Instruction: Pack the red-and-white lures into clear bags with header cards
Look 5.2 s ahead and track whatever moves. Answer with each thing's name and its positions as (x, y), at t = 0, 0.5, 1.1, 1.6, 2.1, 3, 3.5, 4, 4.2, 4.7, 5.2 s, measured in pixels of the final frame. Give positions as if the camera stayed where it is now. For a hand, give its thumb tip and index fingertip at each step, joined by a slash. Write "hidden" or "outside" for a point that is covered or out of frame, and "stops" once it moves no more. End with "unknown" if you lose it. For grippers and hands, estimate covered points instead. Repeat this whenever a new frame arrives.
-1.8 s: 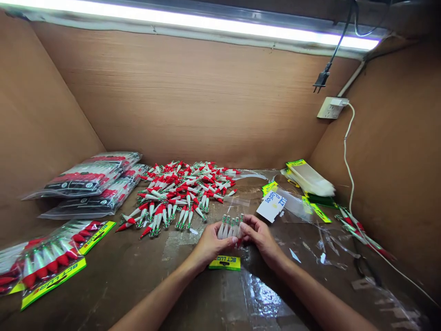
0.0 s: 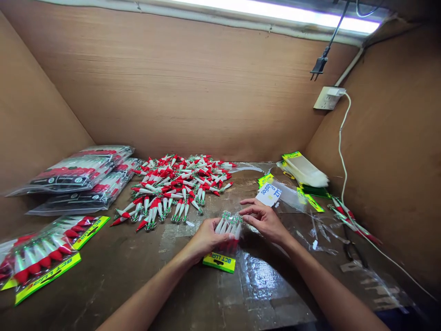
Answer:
clear bag of lures with yellow header card: (225, 242) (222, 240) (224, 240) (230, 252) (231, 247) (228, 244) (230, 236) (233, 241) (232, 243) (232, 241) (234, 245)
left hand: (236, 236)/(232, 231) (235, 236)/(231, 232) (235, 233)/(232, 226) (229, 220)/(230, 230) (237, 238)/(236, 233) (236, 234)/(232, 217) (236, 231)/(234, 224) (240, 238)/(238, 231) (239, 238)/(236, 234) (238, 235)/(235, 231) (237, 231)/(237, 224)
right hand: (244, 217)/(240, 216) (244, 219)/(240, 219) (247, 207)/(244, 200) (239, 218)/(243, 227) (241, 214)/(245, 223) (240, 217)/(242, 220) (240, 219)/(236, 212) (240, 231)/(235, 229) (238, 232)/(236, 230) (241, 216)/(241, 217) (240, 216)/(238, 215)

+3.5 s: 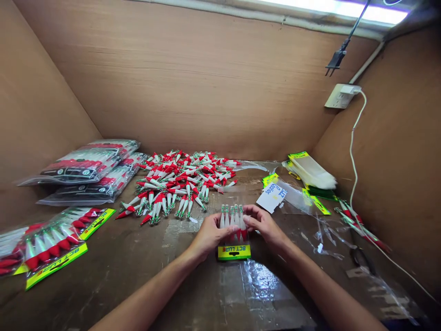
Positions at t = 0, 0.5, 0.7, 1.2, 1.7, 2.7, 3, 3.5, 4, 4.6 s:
clear bag of lures with yellow header card: (233, 234) (236, 239) (236, 241) (235, 239) (237, 244) (233, 247) (230, 254) (230, 252) (232, 255) (233, 259)
left hand: (239, 229)/(238, 222) (244, 236)/(241, 229) (243, 237)/(240, 232) (241, 234)/(238, 229) (241, 230)/(241, 222) (242, 232)/(241, 227) (236, 219)/(235, 225) (233, 217)/(234, 223) (234, 218)/(237, 222) (234, 217)/(237, 220)
right hand: (244, 217)/(240, 210) (244, 230)/(239, 227) (242, 231)/(239, 229) (245, 215)/(245, 215) (244, 215)/(242, 214) (246, 218)/(244, 208) (242, 217)/(240, 210) (239, 219)/(243, 226) (238, 221)/(243, 226) (238, 217)/(233, 208)

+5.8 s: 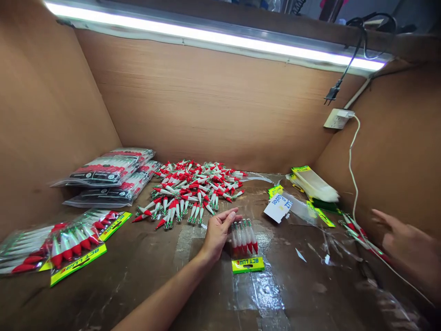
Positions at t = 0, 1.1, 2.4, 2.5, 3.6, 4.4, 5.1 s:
clear bag of lures with yellow header card: (245, 246) (245, 248) (241, 256) (242, 258) (243, 265) (248, 268) (249, 271)
left hand: (237, 211)/(238, 208) (240, 212)/(241, 211) (240, 226)/(239, 220) (242, 233)/(240, 215) (239, 232)/(239, 228) (240, 252)/(240, 227) (240, 257)/(242, 246)
right hand: (379, 225)/(369, 213) (306, 225)/(298, 218) (247, 226)/(248, 228) (247, 227)/(248, 229) (247, 232)/(241, 225) (247, 232)/(244, 235) (261, 250)/(250, 246)

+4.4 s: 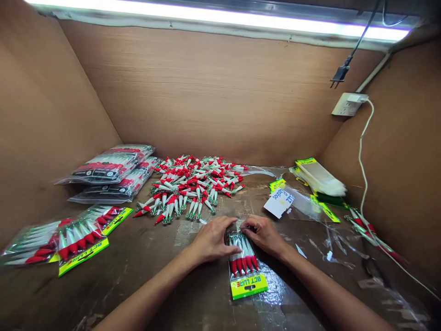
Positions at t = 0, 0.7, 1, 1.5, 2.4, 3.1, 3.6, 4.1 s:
clear bag of lures with yellow header card: (245, 265) (245, 268) (244, 271) (245, 273) (250, 257) (254, 262) (255, 260) (257, 259)
left hand: (237, 248)/(238, 224) (237, 254)/(239, 243) (238, 253)/(239, 254) (234, 242)/(229, 244) (252, 237)/(248, 223) (253, 240)/(250, 224) stops
right hand: (244, 229)/(242, 231) (259, 247)/(247, 242) (262, 255)/(252, 253) (273, 255)/(263, 247) (268, 226)/(262, 224) (266, 230)/(261, 229) (269, 225)/(264, 225) (266, 224)/(267, 232)

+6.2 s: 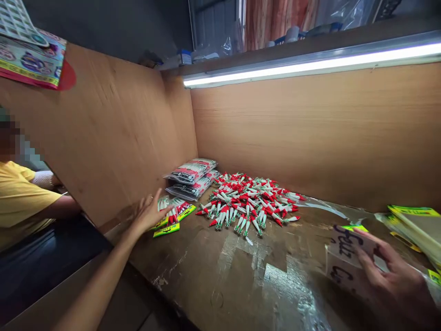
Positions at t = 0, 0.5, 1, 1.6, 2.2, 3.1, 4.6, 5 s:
folded white card with blue lettering: hidden hidden (369, 298) (307, 282) (297, 276) (289, 258) (292, 266) (293, 264)
bunch of packed lure bags: (169, 214) (128, 255) hidden hidden hidden hidden hidden hidden
red-and-white lure: (290, 219) (290, 219) (290, 219) (290, 219) (296, 217) hidden (300, 282) (300, 282)
red-and-white lure: hidden hidden hidden hidden hidden hidden (277, 202) (314, 219)
left hand: (170, 202)/(157, 192) (158, 238)/(156, 221) unknown

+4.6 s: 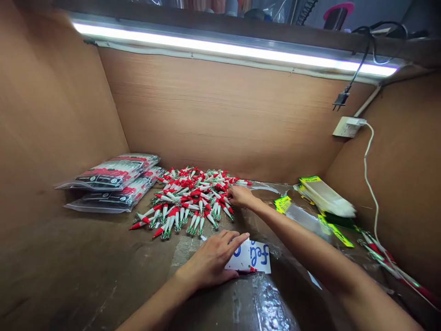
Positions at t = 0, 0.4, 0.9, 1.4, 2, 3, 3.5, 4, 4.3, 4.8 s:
red-and-white lure: (229, 195) (260, 204) (274, 210) (271, 220) (263, 230) (255, 252) (257, 249) (255, 249) (255, 252) (255, 257)
right hand: (231, 201)/(229, 200) (261, 196)/(259, 196) (286, 217)/(285, 214) (282, 219)/(280, 221) (278, 231)/(277, 230) (254, 253)/(249, 255) (261, 268)/(257, 261) (256, 253)/(250, 248) (259, 252)/(252, 253) (258, 209)/(253, 209)

